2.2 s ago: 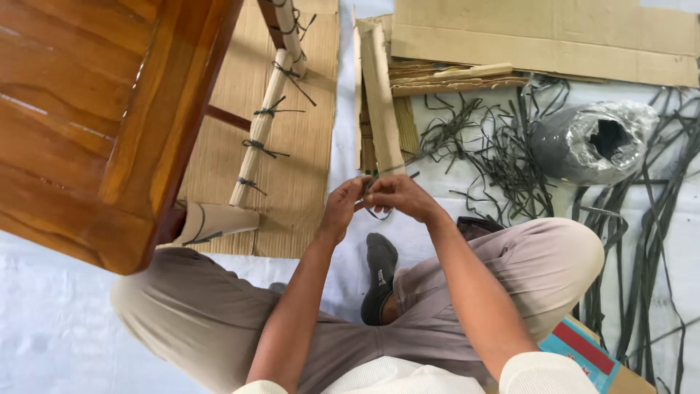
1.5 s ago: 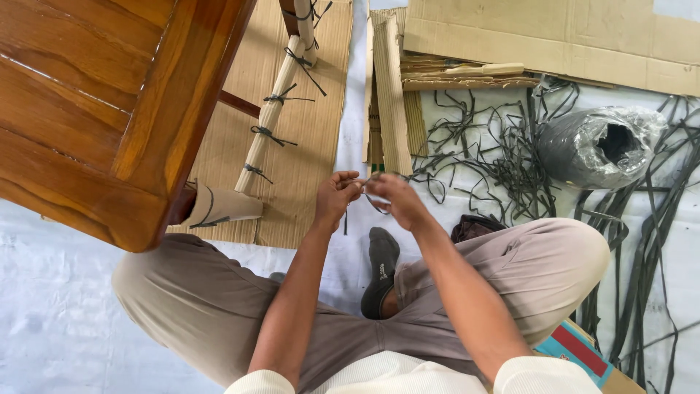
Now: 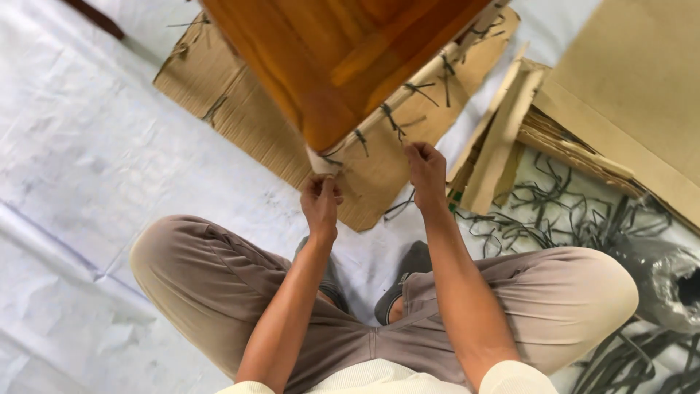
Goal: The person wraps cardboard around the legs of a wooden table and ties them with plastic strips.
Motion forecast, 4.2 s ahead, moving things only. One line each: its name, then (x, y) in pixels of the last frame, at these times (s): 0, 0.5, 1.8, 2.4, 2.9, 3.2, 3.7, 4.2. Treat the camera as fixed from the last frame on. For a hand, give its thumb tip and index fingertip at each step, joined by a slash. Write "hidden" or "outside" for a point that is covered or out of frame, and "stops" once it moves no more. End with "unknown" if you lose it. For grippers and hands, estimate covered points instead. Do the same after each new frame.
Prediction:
black plastic tie strip: (400, 204) (362, 179) (316, 172) (314, 175) (319, 177) (316, 176) (307, 172) (304, 170)
left hand: (329, 177)/(330, 178) (282, 130)/(286, 100) (309, 170)/(314, 174) (314, 174)/(315, 183) (319, 181)/(320, 183) (317, 188)/(319, 183) (301, 176)/(300, 174) (300, 176)/(296, 177)
right hand: (405, 145)/(402, 152) (335, 136)/(339, 121) (322, 175)/(324, 181) (310, 194)/(309, 198) (332, 170)/(333, 174) (310, 173)/(318, 171) (310, 178)/(312, 171) (314, 181)/(308, 174)

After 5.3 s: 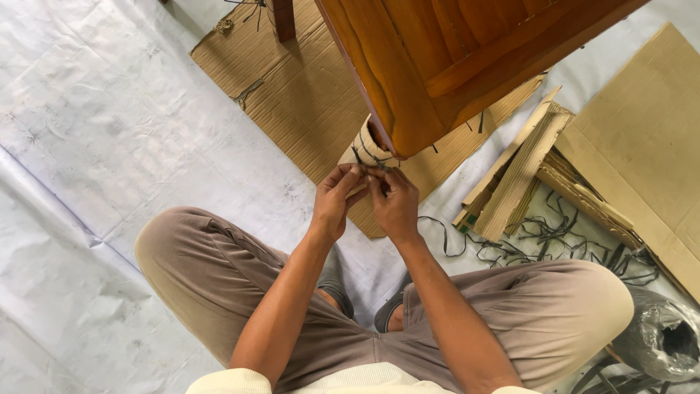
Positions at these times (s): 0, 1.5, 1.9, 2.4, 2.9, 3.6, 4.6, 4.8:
left hand: (353, 169)/(359, 169) (353, 155)/(349, 156) (350, 160)/(354, 154) (353, 178)/(360, 173) (354, 180)/(356, 174) (362, 167)/(363, 169) stops
right hand: (370, 176)/(370, 172) (389, 171)/(389, 163) (386, 174)/(383, 167) (379, 181)/(377, 175) (369, 177)/(365, 166) (370, 179)/(371, 170) (371, 173)/(379, 171) (371, 173)/(374, 168)

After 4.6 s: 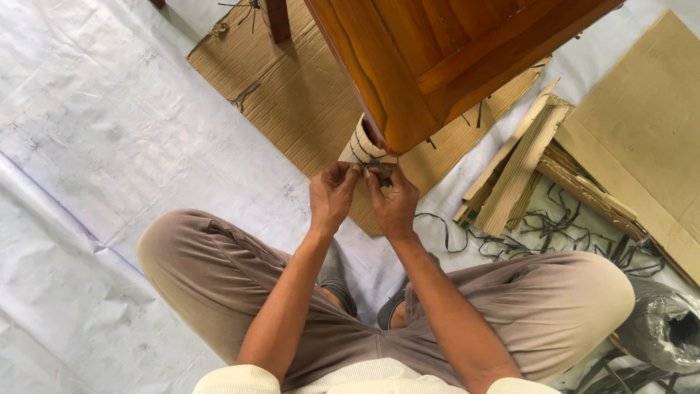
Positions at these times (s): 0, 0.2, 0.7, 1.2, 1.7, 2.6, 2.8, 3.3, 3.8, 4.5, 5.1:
right hand: (367, 172)/(374, 170) (367, 172)/(369, 167) (369, 174)/(374, 171) (368, 179)/(367, 169) (367, 179)/(366, 172) (367, 178)/(368, 172) (366, 178)/(369, 173) (372, 179)/(379, 174) (371, 186)/(378, 188) (372, 186)/(379, 189) (372, 187)/(369, 182)

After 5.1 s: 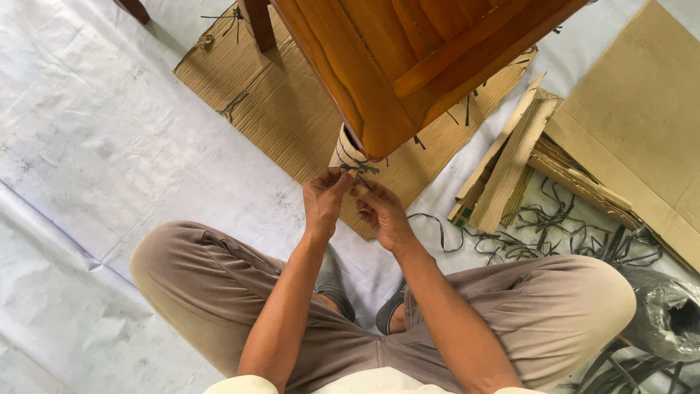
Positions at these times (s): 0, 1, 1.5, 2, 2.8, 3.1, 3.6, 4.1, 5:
black plastic tie strip: (440, 225) (440, 225) (440, 225) (440, 225) (473, 248) (472, 238) (482, 217) (491, 206) (437, 195)
left hand: (350, 172)/(352, 175) (348, 172)/(349, 175) (344, 174)/(345, 178) (369, 179)/(365, 186) (470, 225)/(465, 222) (455, 230)/(455, 223) (464, 226)/(454, 227) (478, 206)/(474, 208) (429, 190)/(431, 192)
right hand: (362, 188)/(358, 184) (356, 198)/(356, 197) (342, 219)/(340, 222) (373, 206)/(372, 201) (488, 236)/(489, 234) (480, 246)/(482, 242) (471, 235)/(470, 230) (478, 223)/(482, 221) (435, 199)/(430, 202)

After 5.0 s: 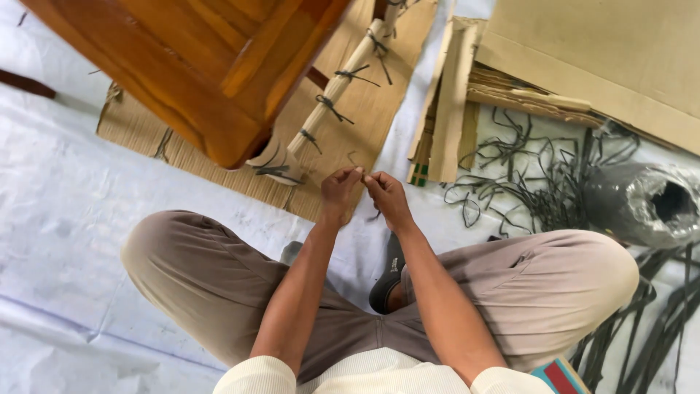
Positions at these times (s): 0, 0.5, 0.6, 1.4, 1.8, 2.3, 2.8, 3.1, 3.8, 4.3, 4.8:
black plastic tie strip: (362, 175) (304, 186) (289, 191) (244, 201) (252, 192) (249, 199) (248, 195) (244, 194) (240, 198) (234, 195) (239, 191)
left hand: (358, 170)/(362, 172) (243, 179)/(240, 179) (227, 164)/(223, 160) (232, 197)/(236, 196) (254, 190)/(257, 191) (260, 198)/(262, 199) (271, 201)/(271, 199) (259, 194)/(269, 194) (251, 196)/(255, 199) (247, 191)/(251, 188) (254, 191)/(257, 187)
right hand: (367, 178)/(365, 182) (303, 137)/(302, 136) (282, 139)/(281, 135) (278, 159)/(283, 166) (278, 181)/(279, 185) (264, 188)/(265, 191) (259, 188)/(261, 190) (260, 187)/(261, 189) (258, 189)/(262, 186) (252, 195)/(253, 192) (256, 189)/(260, 189)

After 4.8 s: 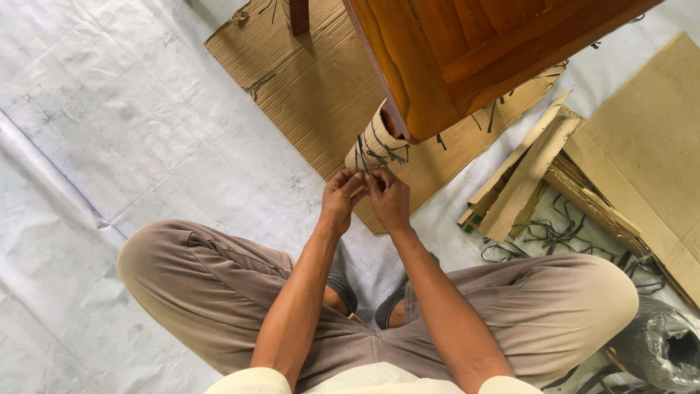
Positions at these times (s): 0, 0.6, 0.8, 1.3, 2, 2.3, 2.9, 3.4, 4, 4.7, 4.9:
black plastic tie strip: (361, 170) (362, 173) (363, 176) (364, 176) (367, 166) (367, 163) (366, 172) (375, 167) (368, 166) stops
left hand: (358, 174)/(360, 171) (360, 181)/(358, 170) (359, 182)/(355, 179) (358, 178)/(354, 179) (347, 163)/(344, 165) (346, 159)/(343, 161) (354, 182)/(360, 183) (357, 167)/(359, 166) (349, 178)/(359, 169) (354, 179)/(359, 175) (354, 164)/(360, 163)
right hand: (367, 174)/(368, 175) (368, 179)/(370, 176) (368, 184)/(369, 176) (370, 180)/(376, 180) (386, 174)/(392, 171) (385, 177)/(385, 171) (382, 184)/(377, 185) (390, 174)/(384, 177) (381, 180)/(375, 169) (369, 174)/(367, 165) (369, 175)/(368, 167)

